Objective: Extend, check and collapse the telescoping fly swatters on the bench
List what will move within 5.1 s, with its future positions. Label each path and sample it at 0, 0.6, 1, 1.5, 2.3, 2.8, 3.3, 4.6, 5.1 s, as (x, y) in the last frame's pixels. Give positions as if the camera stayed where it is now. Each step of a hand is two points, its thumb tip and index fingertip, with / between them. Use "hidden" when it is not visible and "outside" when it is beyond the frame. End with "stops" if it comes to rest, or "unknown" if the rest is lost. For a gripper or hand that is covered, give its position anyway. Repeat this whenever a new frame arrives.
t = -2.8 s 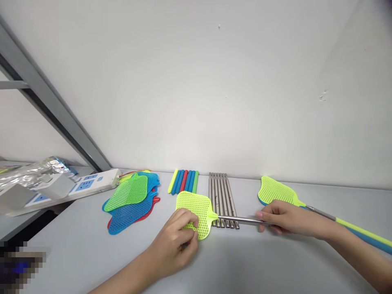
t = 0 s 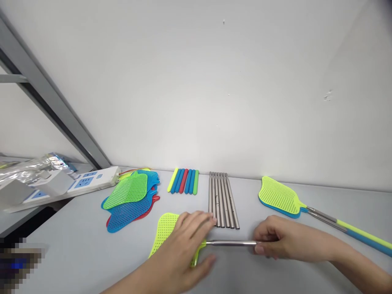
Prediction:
yellow-green telescoping fly swatter: (216, 243) (222, 254) (220, 257) (221, 270) (215, 245) (216, 244) (218, 251) (216, 252) (215, 246)
left hand: (211, 256)/(219, 225) (214, 261)/(211, 272) (209, 265)/(204, 278) (207, 270)/(205, 279) (208, 252)/(197, 261) (207, 249)/(199, 261) (207, 256)/(199, 270) (209, 257)/(201, 269) (207, 253)/(201, 264)
right hand: (258, 249)/(273, 262) (269, 250)/(283, 261) (259, 253)/(267, 266) (254, 262)/(274, 283) (266, 237)/(275, 246) (271, 232)/(283, 245) (271, 237)/(287, 258) (264, 243)/(271, 258) (262, 230)/(275, 239)

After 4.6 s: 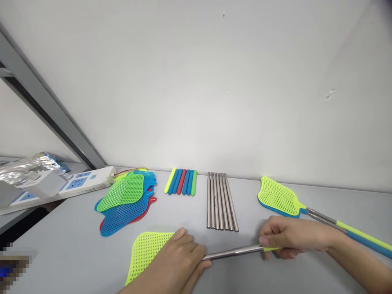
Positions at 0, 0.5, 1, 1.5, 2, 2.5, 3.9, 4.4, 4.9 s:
yellow-green telescoping fly swatter: (214, 256) (213, 250) (213, 253) (214, 258) (214, 258) (215, 261) (218, 264) (220, 280) outside
left hand: (207, 261)/(198, 274) (204, 257)/(198, 269) (203, 260)/(195, 271) (205, 262)/(198, 273) (209, 263)/(200, 274) (210, 265)/(201, 274) (213, 268)/(203, 280) (222, 285)/(204, 289) outside
right hand: (263, 246)/(270, 261) (261, 233)/(274, 241) (262, 237)/(279, 254) (256, 246)/(276, 270) (252, 264)/(259, 261) (254, 265)/(262, 271) (247, 272)/(246, 277) (250, 284)/outside outside

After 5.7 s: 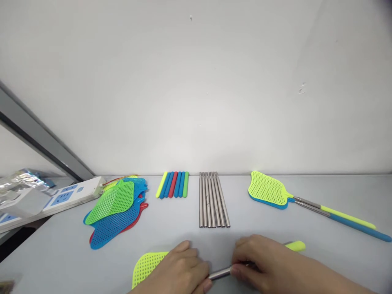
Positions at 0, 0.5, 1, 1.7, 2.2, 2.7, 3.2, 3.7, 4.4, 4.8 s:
yellow-green telescoping fly swatter: (217, 274) (152, 283) outside (200, 241) (203, 238) (203, 245) (206, 252) (210, 255) stops
right hand: (235, 270)/(241, 282) (230, 288)/outside outside (243, 240)/(255, 248) (243, 234)/(256, 241) (242, 239)/(256, 249) (244, 246)/(260, 258) (239, 246)/(254, 271) (252, 251)/(255, 250) (252, 255)/(264, 252)

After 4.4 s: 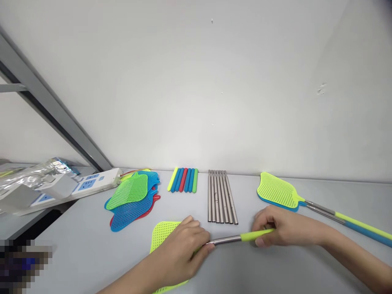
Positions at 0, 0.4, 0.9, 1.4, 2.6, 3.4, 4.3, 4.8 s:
yellow-green telescoping fly swatter: (218, 241) (218, 244) (219, 250) (220, 257) (224, 228) (228, 218) (229, 220) (230, 223)
left hand: (212, 246)/(202, 257) (210, 248)/(201, 258) (210, 254)/(201, 266) (212, 261)/(204, 272) (202, 231)/(211, 209) (198, 213)/(202, 206) (197, 212)/(202, 206) (194, 205)/(201, 210)
right hand: (260, 247)/(263, 246) (260, 251)/(273, 249) (260, 253)/(263, 263) (259, 259)/(265, 274) (258, 220)/(278, 240) (261, 216)/(279, 233) (261, 216)/(278, 239) unknown

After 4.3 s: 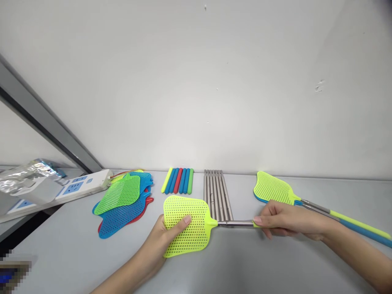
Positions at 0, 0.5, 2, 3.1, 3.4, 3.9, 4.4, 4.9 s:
yellow-green telescoping fly swatter: (225, 223) (226, 226) (233, 234) hidden hidden hidden (308, 201) (308, 201)
left hand: (192, 216)/(197, 209) (188, 209)/(196, 213) (195, 219)/(204, 215) (197, 216)/(206, 228) (197, 216)/(206, 228) (196, 216)/(206, 228) (193, 219)/(196, 200) (195, 218)/(193, 193)

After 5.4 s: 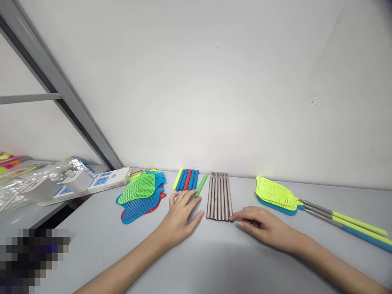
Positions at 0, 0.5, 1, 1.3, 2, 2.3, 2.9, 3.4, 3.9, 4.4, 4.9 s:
green handle grip: (201, 185) (203, 189) (200, 190) (194, 191) (194, 199) (202, 201) (209, 207) (213, 221) (228, 249) (221, 241) (219, 243)
telescoping metal rod: (230, 197) (238, 193) (243, 197) (242, 197) (252, 200) (258, 212) (260, 208) (256, 212) (265, 234) (253, 227) (251, 234)
left hand: (200, 212)/(204, 201) (203, 216)/(211, 206) (195, 208)/(202, 205) (185, 195)/(187, 188) (180, 191)/(184, 196) (189, 195)/(191, 201) (199, 203)/(198, 206) (211, 229)/(210, 228) (229, 267)/(226, 273) (224, 249)/(219, 262) (225, 249)/(211, 262)
right hand: (241, 223)/(233, 224) (245, 209)/(241, 206) (256, 217)/(242, 207) (255, 217)/(243, 211) (244, 214)/(239, 212) (249, 203)/(233, 204) (252, 200)/(240, 199) (248, 204)/(237, 208) (241, 231)/(229, 242) (257, 205)/(271, 232) (252, 218)/(270, 245)

